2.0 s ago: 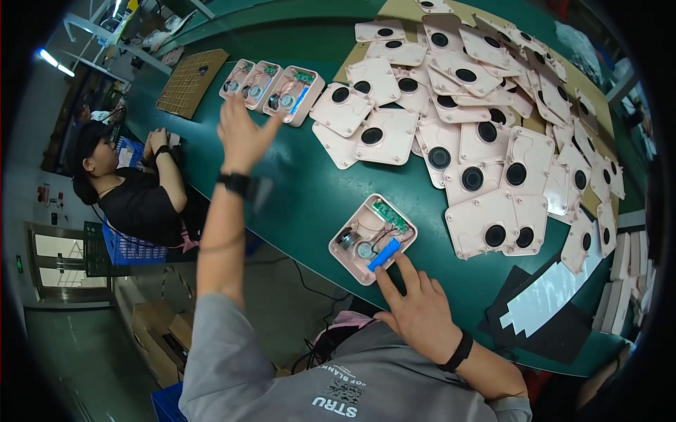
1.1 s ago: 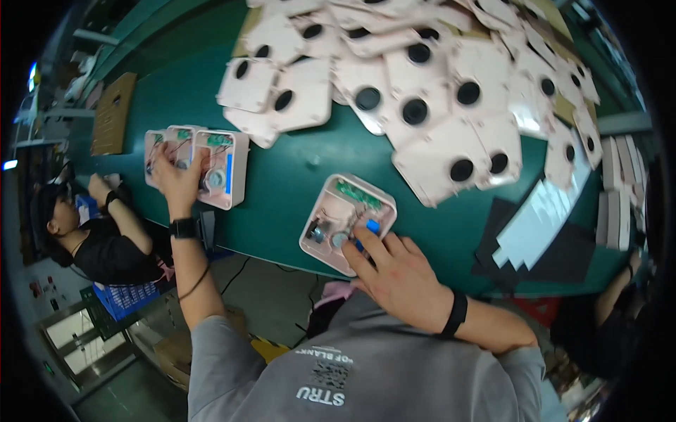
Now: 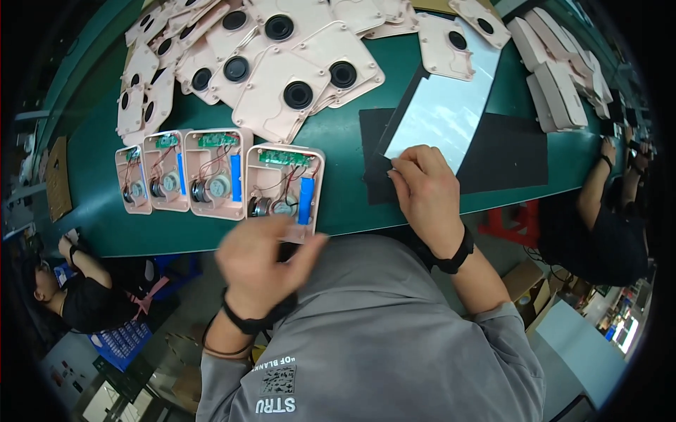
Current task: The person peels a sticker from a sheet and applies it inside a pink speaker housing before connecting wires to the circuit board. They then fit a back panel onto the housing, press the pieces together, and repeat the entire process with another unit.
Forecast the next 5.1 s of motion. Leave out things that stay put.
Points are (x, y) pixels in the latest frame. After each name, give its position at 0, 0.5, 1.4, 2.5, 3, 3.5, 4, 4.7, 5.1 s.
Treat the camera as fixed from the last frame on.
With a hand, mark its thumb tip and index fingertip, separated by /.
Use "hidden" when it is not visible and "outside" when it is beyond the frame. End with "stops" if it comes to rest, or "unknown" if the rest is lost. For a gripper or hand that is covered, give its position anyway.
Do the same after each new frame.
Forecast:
pink speaker housing with blue battery: (283, 192) (302, 190) (339, 180) (317, 178) (317, 178) stops
small black sticker strip: (391, 167) (394, 166) hidden (326, 191) (328, 196) (329, 197) (328, 199) (332, 201) (333, 202)
left hand: (307, 232)/(276, 213) (323, 233)/(316, 227) (358, 209)/(344, 185) (322, 205)/(323, 198) (323, 210)/(321, 201) (328, 213)/(322, 204) (324, 205)/(319, 196) (323, 205)/(324, 195) (328, 212)/(325, 200)
right hand: (399, 173)/(400, 161) (401, 169)/(403, 166) (400, 170)/(400, 161) (348, 195)/(341, 188) (341, 197)/(338, 190) (337, 201)/(336, 185) (344, 199)/(337, 191) (343, 200)/(341, 194) (344, 204)/(345, 196)

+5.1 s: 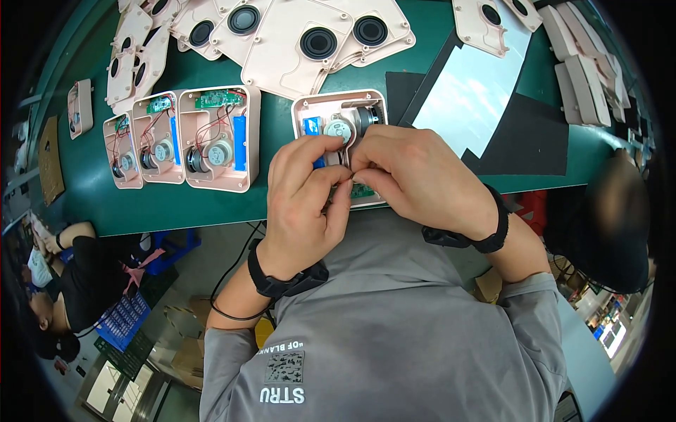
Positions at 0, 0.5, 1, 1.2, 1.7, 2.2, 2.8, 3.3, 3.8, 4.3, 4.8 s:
pink speaker housing with blue battery: (340, 149) (339, 149) (340, 147) (341, 148) (341, 149) (340, 150) (340, 152) (340, 147) (366, 155) (364, 145) (370, 145)
small black sticker strip: (352, 174) (351, 177) (351, 172) (349, 168) (352, 168) (350, 169) (350, 171) (388, 139) stops
left hand: (345, 185)/(344, 171) (343, 188)/(342, 179) (338, 180)/(342, 168) (339, 178)/(342, 165) (337, 178)/(343, 165) (336, 177)/(340, 167) (332, 177)/(341, 168) (331, 172)/(333, 159) (364, 192)/(362, 97) (378, 181)/(357, 87) (363, 155)/(363, 94)
right hand: (365, 177)/(366, 169) (365, 180)/(366, 173) (363, 177)/(360, 166) (363, 175)/(360, 164) (365, 178)/(364, 169) (363, 177)/(362, 170) (364, 179)/(361, 170) (391, 176)/(399, 172) (410, 125)/(411, 114) (384, 164)/(379, 147) (410, 168)/(403, 150)

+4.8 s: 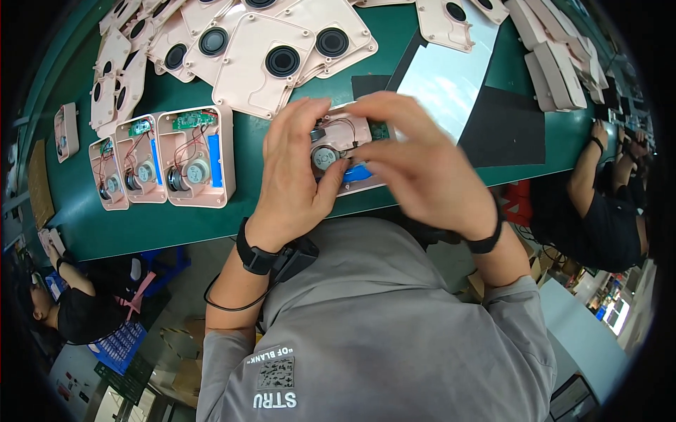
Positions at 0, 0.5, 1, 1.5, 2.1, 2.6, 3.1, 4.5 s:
left hand: (335, 162)/(328, 103) (335, 159)/(335, 111) (344, 158)/(336, 113) (359, 155)/(356, 139) (358, 153)/(358, 142) (360, 152)/(358, 142) (360, 153)/(358, 143) (365, 163)/(360, 141)
right hand: (380, 170)/(371, 153) (409, 182)/(402, 167) (415, 183)/(409, 168) (390, 158)/(389, 151) (388, 169)/(380, 152) (385, 167)/(383, 156) (398, 167)/(387, 158) (393, 196)/(389, 151)

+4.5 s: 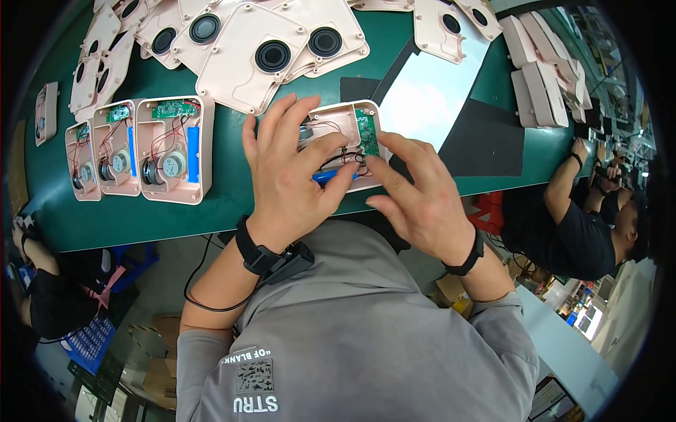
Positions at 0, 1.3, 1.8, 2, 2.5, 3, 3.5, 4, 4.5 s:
pink speaker housing with blue battery: (332, 151) (331, 152) (332, 154) (333, 154) (336, 167) stops
pink back panel with black diaphragm: (320, 32) (320, 32) (350, 4) (466, 62) (478, 133) (362, 201) (345, 182) (340, 172) (341, 168)
left hand: (344, 166)/(342, 144) (341, 170)/(340, 143) (347, 189)/(342, 142) (344, 189)/(343, 135) (344, 212)/(305, 114) (311, 238)/(304, 224) (293, 201)/(292, 205) (290, 186)/(291, 200) (290, 177)/(274, 186)
right hand: (371, 201)/(370, 156) (385, 148)/(383, 106) (378, 19)/(396, 5) (482, 78)/(485, 59) (508, 151)/(493, 138) (422, 190)/(411, 182) (393, 153)/(397, 142) (389, 148)/(395, 138) (383, 141)/(389, 124)

